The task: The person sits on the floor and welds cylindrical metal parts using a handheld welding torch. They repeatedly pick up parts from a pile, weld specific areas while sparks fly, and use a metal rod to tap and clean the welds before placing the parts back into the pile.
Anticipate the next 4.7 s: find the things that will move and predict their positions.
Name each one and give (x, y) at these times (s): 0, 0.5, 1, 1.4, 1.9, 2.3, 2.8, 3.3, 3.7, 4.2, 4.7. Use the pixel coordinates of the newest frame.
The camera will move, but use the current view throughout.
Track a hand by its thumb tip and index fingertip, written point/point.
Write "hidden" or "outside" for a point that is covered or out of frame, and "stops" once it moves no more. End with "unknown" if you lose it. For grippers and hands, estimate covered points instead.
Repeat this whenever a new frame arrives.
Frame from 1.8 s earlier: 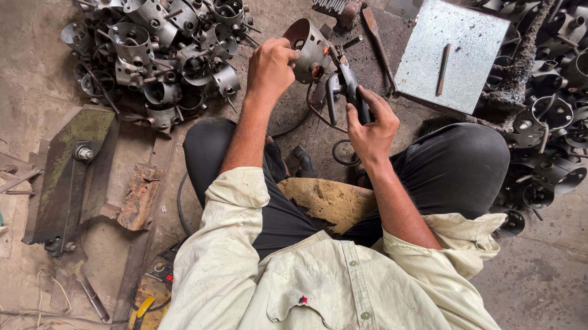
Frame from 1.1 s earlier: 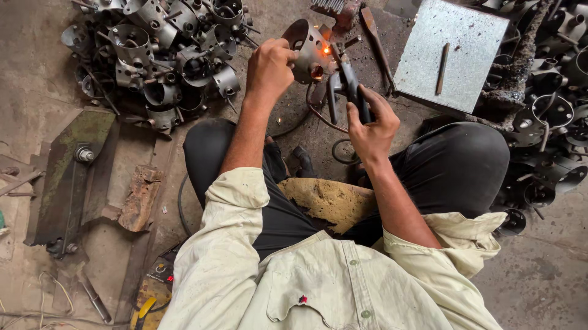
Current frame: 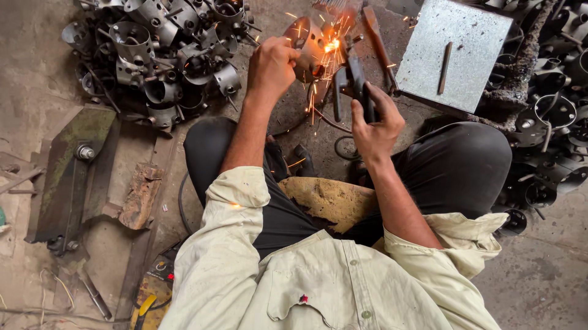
perforated steel cylinder with rod: (306, 50) (309, 50) (311, 50) (309, 48) (305, 48) (304, 48) (333, 72) (335, 75) (331, 75) (336, 81) (336, 81)
black welding electrode holder: (357, 82) (352, 87) (354, 87) (407, 71) (482, 83) (559, 153) (496, 203) (501, 205) hidden hidden hidden
rusty flat metal chisel: (379, 48) (379, 48) (379, 48) (379, 48) (379, 48) (379, 48) (379, 48) (379, 48) (379, 48) (377, 39) (378, 29)
left hand: (289, 59)/(296, 57) (289, 59)/(296, 57) (287, 57)/(293, 49) (291, 60)/(299, 52) (291, 58)/(290, 45) (315, 75)/(320, 71) (345, 104)/(345, 97) (338, 116)/(316, 37) (337, 117)/(314, 35) (313, 58)/(287, 8) (278, 26)/(266, 0)
right hand: (356, 102)/(367, 85) (353, 104)/(363, 86) (355, 103)/(364, 86) (408, 92)/(427, 75) (483, 94)/(488, 85) (585, 184)/(556, 155) (502, 199)/(479, 209) (552, 184)/(544, 197) (413, 57)/(426, 44) (394, 75)/(397, 57) (398, 26)/(395, 18)

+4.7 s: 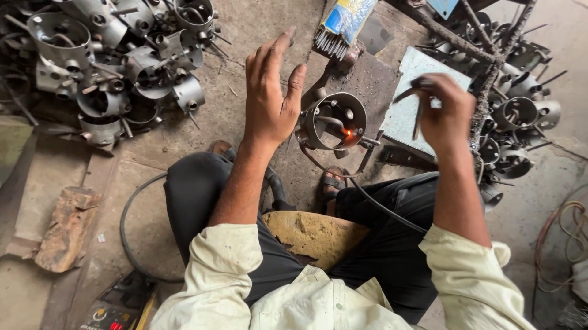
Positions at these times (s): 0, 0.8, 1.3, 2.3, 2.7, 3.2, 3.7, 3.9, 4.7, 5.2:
perforated steel cylinder with rod: (334, 122) (334, 122) (337, 93) (339, 91) (340, 92) (339, 84) (339, 97) (336, 94) (336, 85) (332, 72)
rusty flat metal chisel: (411, 91) (369, 129) (392, 115) (362, 98) (369, 99) (363, 88) (370, 97) (368, 95) (475, 63) (525, 68)
left hand: (301, 67)/(289, 33) (337, 134)/(321, 60) (346, 132)/(325, 67) (346, 122)/(329, 65) (345, 123)/(327, 64) (349, 118)/(328, 60) (336, 89)/(298, 27) (307, 70)/(281, 25) (347, 133)/(328, 50) (332, 107)/(311, 31)
right hand: (421, 84)/(420, 76) (387, 129)/(376, 120) (417, 110)/(412, 102) (379, 103)/(366, 89) (390, 95)/(380, 83) (386, 93)/(380, 84) (383, 95)/(378, 85) (374, 95)/(369, 84) (503, 63)/(505, 59) (525, 61)/(531, 59)

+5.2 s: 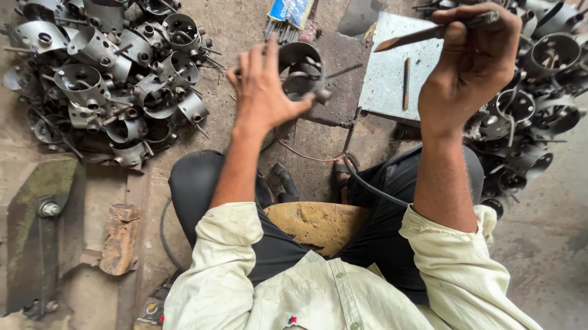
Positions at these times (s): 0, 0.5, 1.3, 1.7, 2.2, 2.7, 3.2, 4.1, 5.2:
perforated steel cylinder with rod: (300, 72) (289, 68) (279, 76) (274, 79) (269, 78) (268, 74) (273, 76) (312, 93) (116, 57)
rusty flat metal chisel: (434, 33) (414, 35) (365, 49) (334, 61) (326, 66) (328, 58) (337, 60) (399, 20) (397, 55)
left hand: (308, 105)/(270, 38) (277, 90)/(263, 50) (271, 93)/(243, 54) (273, 95)/(241, 57) (273, 95)/(239, 57) (274, 92)/(238, 51) (275, 95)/(242, 54) (291, 91)/(290, 90) (101, 61)/(87, 48)
right hand: (458, 20)/(464, 17) (430, 25)/(437, 11) (379, 46)/(383, 35) (351, 60)/(347, 46) (350, 66)/(347, 56) (348, 57)/(342, 46) (351, 67)/(343, 52) (436, 22)/outside (425, 49)/(414, 44)

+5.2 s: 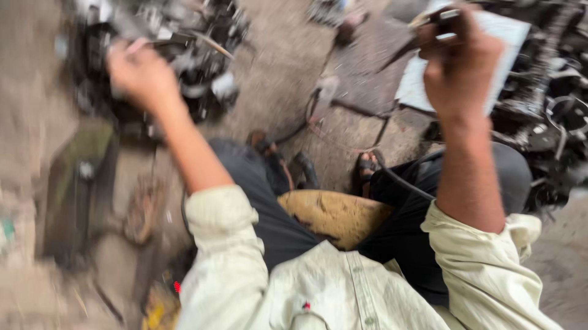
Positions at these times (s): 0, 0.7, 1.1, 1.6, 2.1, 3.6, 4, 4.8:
rusty flat metal chisel: (413, 43) (420, 36) (409, 25) (379, 89) (360, 97) (414, 35) (426, 33) (383, 83)
left hand: (134, 42)/(123, 29) (180, 15)/outside (209, 15)/outside (240, 11)/outside (281, 27)/outside (300, 39)/(293, 9) (298, 40)/(292, 11) (302, 42)/(298, 15)
right hand: (443, 38)/(431, 32) (435, 53)/(440, 37) (416, 62)/(421, 49) (405, 98)/(403, 91) (385, 97)/(395, 99) (411, 55)/(409, 52) (426, 56)/(422, 62) (417, 75)/(421, 71)

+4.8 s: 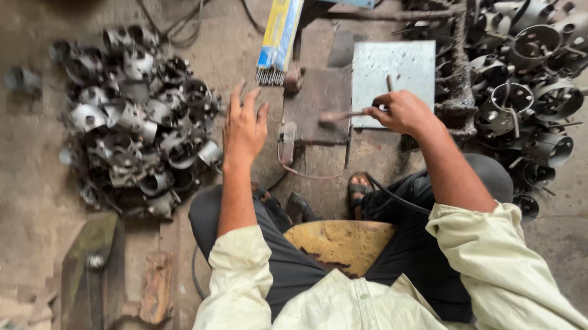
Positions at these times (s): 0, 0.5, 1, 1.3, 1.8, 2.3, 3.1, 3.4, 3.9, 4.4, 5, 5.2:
rusty flat metal chisel: (352, 115) (355, 120) (334, 116) (372, 60) (314, 90) (335, 83) (335, 83) (335, 83) (335, 83) (335, 83) (341, 75) (341, 79)
perforated steel cylinder with rod: hidden hidden hidden hidden hidden hidden (472, 222) (504, 200) outside (275, 101) (284, 111) (286, 109)
left hand: (266, 103)/(258, 84) (267, 100)/(260, 84) (268, 100)/(262, 87) (268, 100)/(262, 87) (261, 101)/(258, 86) (251, 95)/(250, 84) (276, 112)/(281, 101) (274, 104)/(279, 93) (283, 101)/(262, 74) (293, 127)/(237, 77) (289, 121)/(270, 85) (288, 121)/(270, 82)
right hand: (375, 101)/(379, 96) (380, 104)/(375, 100) (356, 102)/(358, 97) (377, 73)/(381, 73) (320, 118)/(330, 122) outside (446, 220)/(456, 216) (443, 228)/(459, 225) (564, 150)/outside (305, 90)/(300, 88) (348, 101)/(345, 78) (341, 91)/(335, 86)

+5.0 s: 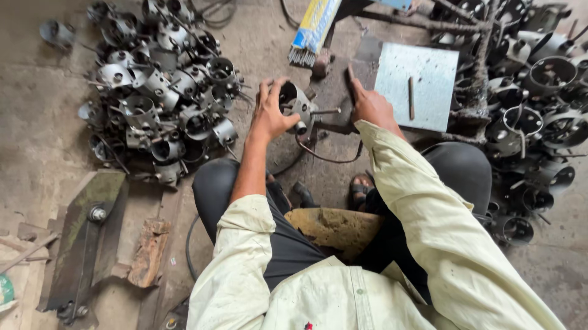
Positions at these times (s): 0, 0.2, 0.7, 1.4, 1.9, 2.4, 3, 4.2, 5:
rusty flat metal chisel: (353, 84) (353, 86) (355, 86) (330, 103) (353, 89) (385, 68) (411, 50) (365, 77) (360, 83)
perforated steel cylinder with rod: (294, 106) (297, 104) (299, 108) (294, 105) (292, 110) (297, 110) (304, 104) (301, 93) (301, 92)
left hand: (297, 116)/(286, 79) (296, 116)/(286, 76) (297, 126)/(291, 76) (297, 125)/(289, 77) (294, 126)/(286, 78) (292, 100)/(273, 92) (309, 112)/(282, 77) (305, 114)/(277, 69) (308, 112)/(279, 69)
right hand: (355, 109)/(356, 88) (350, 98)/(345, 92) (351, 81)/(351, 72) (337, 102)/(336, 97) (336, 93)/(339, 89) (371, 63)/(376, 63) (393, 50)/(393, 50) (350, 81)/(354, 75) (363, 103)/(351, 86)

